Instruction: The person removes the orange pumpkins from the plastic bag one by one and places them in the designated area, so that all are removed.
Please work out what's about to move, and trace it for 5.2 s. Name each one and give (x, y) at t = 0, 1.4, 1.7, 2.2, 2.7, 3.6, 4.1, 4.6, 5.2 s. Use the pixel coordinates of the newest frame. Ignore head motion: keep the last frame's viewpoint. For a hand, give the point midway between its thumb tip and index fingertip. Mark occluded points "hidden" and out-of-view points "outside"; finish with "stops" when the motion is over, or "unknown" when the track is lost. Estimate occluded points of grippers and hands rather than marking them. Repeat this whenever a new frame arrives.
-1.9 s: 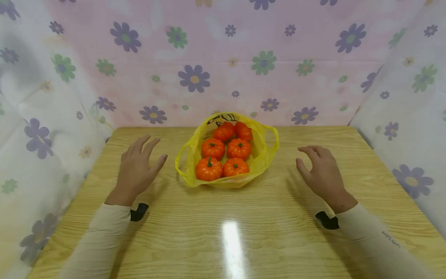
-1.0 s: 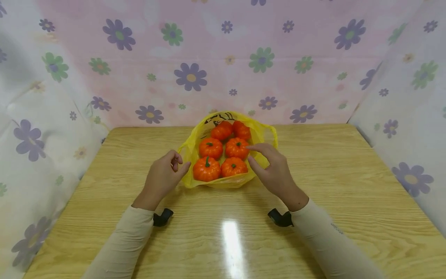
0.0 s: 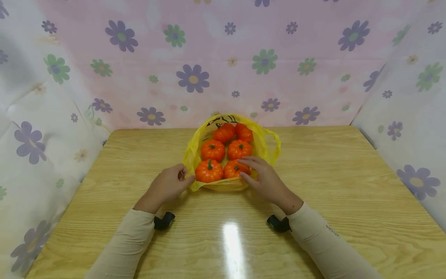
small orange pumpkin with short stem: (236, 170) (236, 172) (237, 172) (237, 172) (238, 171) (242, 171) (250, 167) (258, 160) (270, 150)

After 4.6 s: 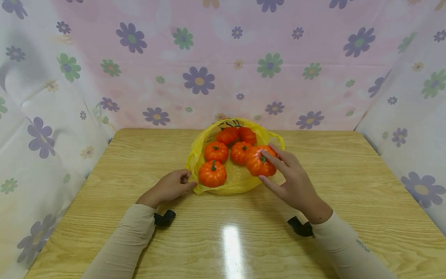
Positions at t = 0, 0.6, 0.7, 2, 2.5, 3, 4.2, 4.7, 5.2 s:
small orange pumpkin with short stem: (261, 161) (274, 152) (276, 150) (307, 140) (309, 145) (306, 152) (302, 158) stops
right hand: (266, 166) (279, 156) (282, 155) (310, 142) (312, 143) (310, 149) (307, 156) (307, 156) (309, 147)

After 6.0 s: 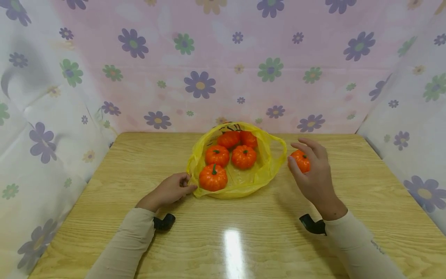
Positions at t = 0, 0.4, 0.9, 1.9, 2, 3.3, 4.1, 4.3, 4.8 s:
right hand: (296, 152) (280, 156) (255, 167) (227, 173) (226, 174) (220, 175) stops

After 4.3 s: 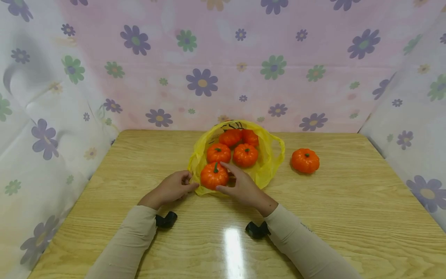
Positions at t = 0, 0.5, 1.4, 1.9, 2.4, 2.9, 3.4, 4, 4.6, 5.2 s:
orange pumpkin with long green stem: (215, 176) (215, 176) (216, 172) (223, 172) (232, 169) (239, 167) (247, 160) (256, 153) (268, 144) (284, 139)
right hand: (221, 175) (222, 175) (224, 172) (232, 171) (242, 169) (249, 168) (259, 161) (268, 155) (282, 146) (297, 141)

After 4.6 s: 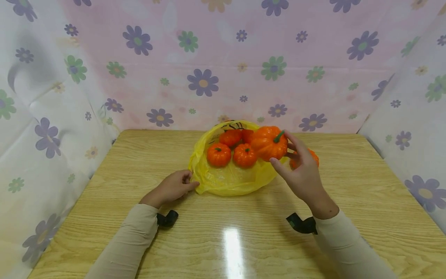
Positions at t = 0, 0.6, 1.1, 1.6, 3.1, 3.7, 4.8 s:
orange pumpkin with long green stem: (269, 144) (284, 139) (301, 136) (320, 136) (336, 149) (335, 157) (333, 160)
right hand: (282, 146) (297, 141) (314, 138) (333, 136) (348, 147) (348, 153) (347, 156)

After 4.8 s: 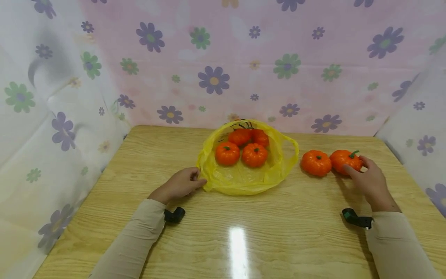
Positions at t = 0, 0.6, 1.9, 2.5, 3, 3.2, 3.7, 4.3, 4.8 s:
right hand: (361, 159) (357, 159) (322, 151) (297, 154) (280, 151) (275, 149) (263, 145) (261, 148) (260, 152)

